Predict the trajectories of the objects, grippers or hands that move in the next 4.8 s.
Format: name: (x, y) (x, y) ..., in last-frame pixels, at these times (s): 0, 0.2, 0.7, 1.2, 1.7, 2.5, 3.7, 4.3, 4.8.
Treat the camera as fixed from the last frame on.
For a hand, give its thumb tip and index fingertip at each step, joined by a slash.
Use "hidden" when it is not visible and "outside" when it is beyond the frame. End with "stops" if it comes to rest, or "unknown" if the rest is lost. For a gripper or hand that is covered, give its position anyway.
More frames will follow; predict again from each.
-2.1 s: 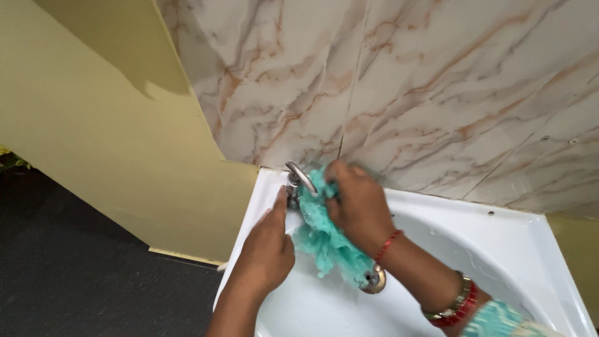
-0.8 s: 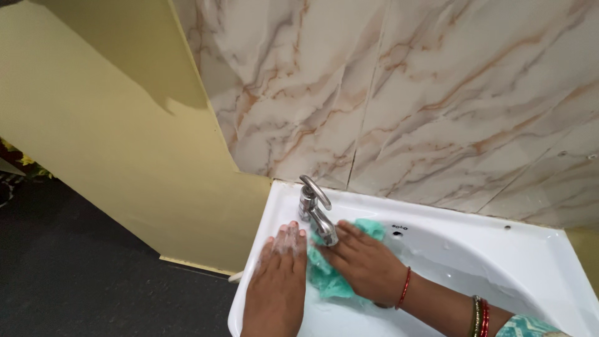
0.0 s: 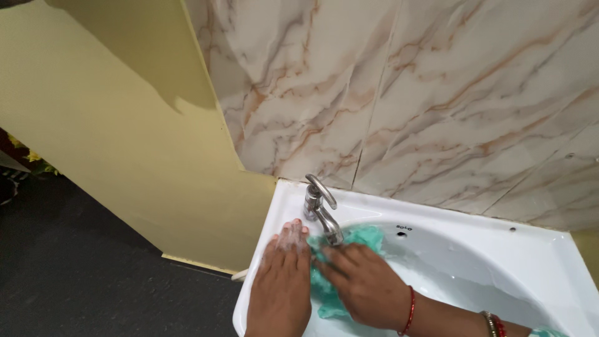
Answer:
teal mesh scrubber: (342, 267) (331, 285) (331, 283) (313, 265) (321, 236) (316, 250) (329, 267) (329, 267) (331, 272)
left hand: (302, 266)/(300, 229) (302, 263)/(296, 223) (323, 299)/(307, 241) (291, 246)/(275, 225) (295, 214)/(291, 198) (301, 242)/(279, 206) (312, 246)/(303, 236) (313, 260)/(302, 226) (317, 245)/(298, 218)
right hand: (339, 287)/(317, 259) (335, 294)/(320, 243) (335, 271)/(337, 252) (326, 249)/(330, 218) (340, 253)/(333, 221) (355, 223)/(345, 209) (349, 249)/(328, 214) (347, 247)/(329, 214) (351, 250)/(330, 215)

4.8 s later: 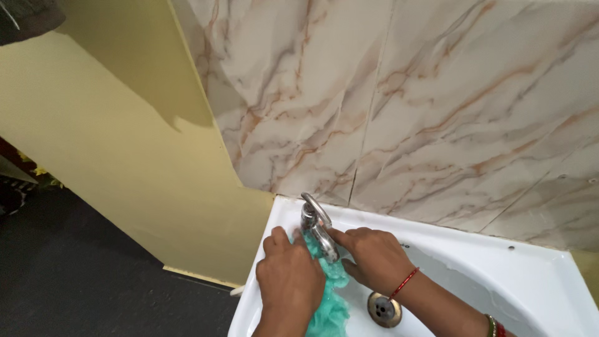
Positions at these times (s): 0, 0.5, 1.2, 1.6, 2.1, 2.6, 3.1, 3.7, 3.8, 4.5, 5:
teal mesh scrubber: (326, 288) (332, 288) (334, 285) (333, 285) (328, 295) (328, 293) (331, 293) (327, 291) (326, 293) (322, 299) (316, 300)
left hand: (313, 261)/(295, 233) (316, 269)/(304, 244) (312, 265)/(302, 249) (313, 270)/(303, 245) (310, 263)/(304, 254) (305, 256)/(300, 248) (309, 268)/(301, 246) (302, 264)/(293, 244) (300, 271)/(291, 243) (296, 276)/(286, 243) (292, 284)/(273, 255)

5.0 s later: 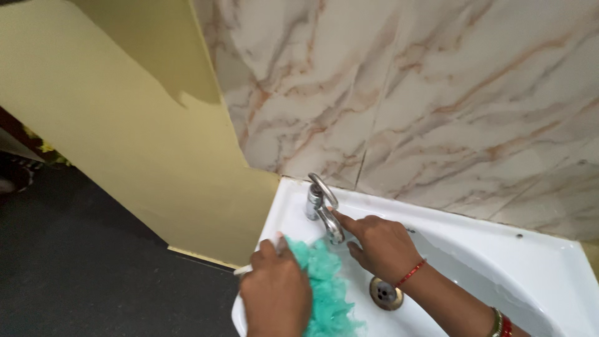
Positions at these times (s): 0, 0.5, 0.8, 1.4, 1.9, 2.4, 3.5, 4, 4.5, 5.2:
teal mesh scrubber: (322, 286) (323, 285) (325, 285) (316, 289) (370, 278) (369, 279) (333, 325) (341, 291) (334, 322) (328, 330)
left hand: (298, 270)/(279, 240) (293, 259)/(281, 236) (295, 252)/(282, 232) (301, 269)/(289, 241) (299, 254)/(302, 223) (304, 257)/(309, 221) (303, 255)/(308, 217) stops
right hand: (353, 248)/(331, 208) (354, 251)/(331, 208) (353, 250)/(332, 207) (316, 333)/(310, 266) (376, 285)/(356, 269) (373, 300)/(350, 282) (348, 322)/(319, 305) (356, 292)/(326, 278) (350, 317)/(320, 305) (334, 336)/(317, 304)

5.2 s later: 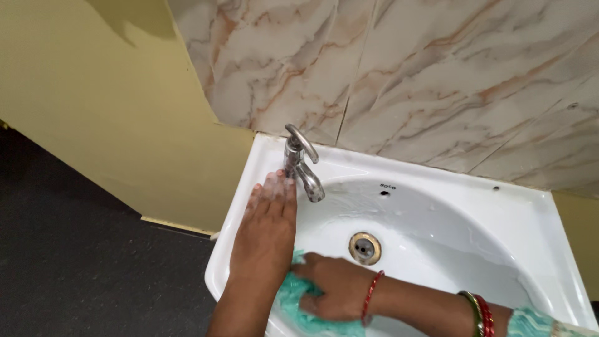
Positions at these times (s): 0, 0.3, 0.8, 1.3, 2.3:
teal mesh scrubber: (309, 300) (340, 253) (326, 277) (345, 249) (345, 245)
right hand: (315, 305)/(298, 274) (359, 285)/(324, 248) (335, 304)/(299, 274) (340, 273)/(324, 240) (331, 271)/(329, 251)

